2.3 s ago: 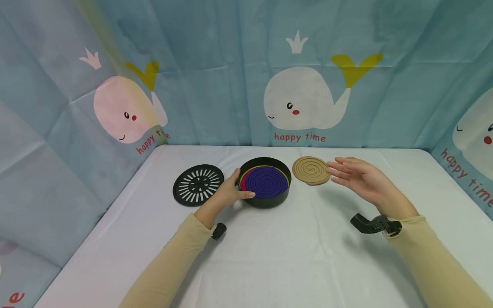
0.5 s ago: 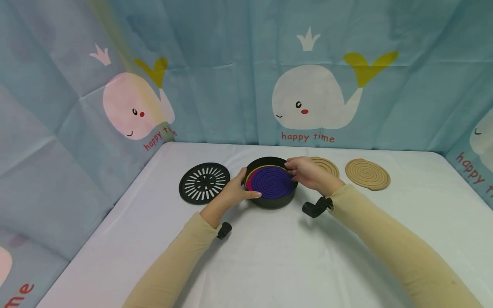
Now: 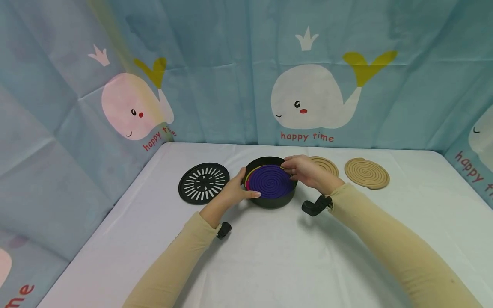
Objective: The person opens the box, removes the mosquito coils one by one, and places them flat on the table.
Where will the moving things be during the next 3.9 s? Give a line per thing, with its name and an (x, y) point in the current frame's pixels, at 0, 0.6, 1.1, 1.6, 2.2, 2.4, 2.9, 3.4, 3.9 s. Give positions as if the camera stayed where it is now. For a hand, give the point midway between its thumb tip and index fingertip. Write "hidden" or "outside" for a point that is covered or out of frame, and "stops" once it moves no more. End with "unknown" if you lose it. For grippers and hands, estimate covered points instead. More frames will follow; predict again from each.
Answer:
purple mosquito coil: (270, 181) (265, 179) (265, 178) (264, 177) (264, 176) (264, 176) (266, 177) (282, 173) (304, 167)
right hand: (281, 162) (280, 159) (278, 158) (276, 156) (271, 164) (267, 165) (272, 172) (289, 166) (313, 162)

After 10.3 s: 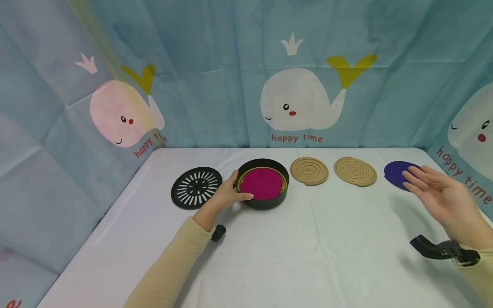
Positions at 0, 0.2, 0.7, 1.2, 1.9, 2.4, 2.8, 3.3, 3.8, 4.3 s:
right hand: (423, 168) (412, 165) (392, 167) (371, 171) (340, 178) (320, 178) (308, 175) (294, 169) (279, 169) (274, 162)

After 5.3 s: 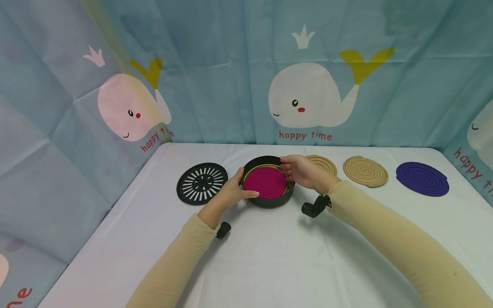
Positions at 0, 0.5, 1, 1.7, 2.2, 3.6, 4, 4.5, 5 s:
magenta mosquito coil: (265, 182) (264, 180) (263, 178) (265, 178) (275, 178) (325, 189) (329, 199) (328, 207) (329, 213)
right hand: (277, 159) (278, 156) (270, 162) (270, 167) (282, 166) (335, 176) (337, 186) (337, 195) (344, 197)

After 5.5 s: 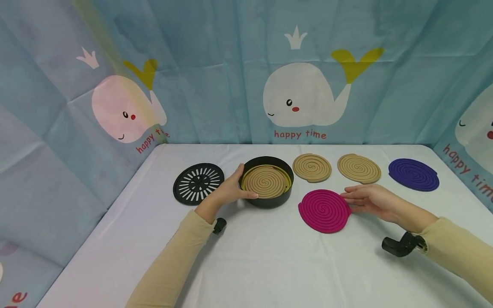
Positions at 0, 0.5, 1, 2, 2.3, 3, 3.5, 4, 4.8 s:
right hand: (344, 193) (349, 187) (333, 173) (287, 162) (281, 160) (275, 160) (271, 162) unknown

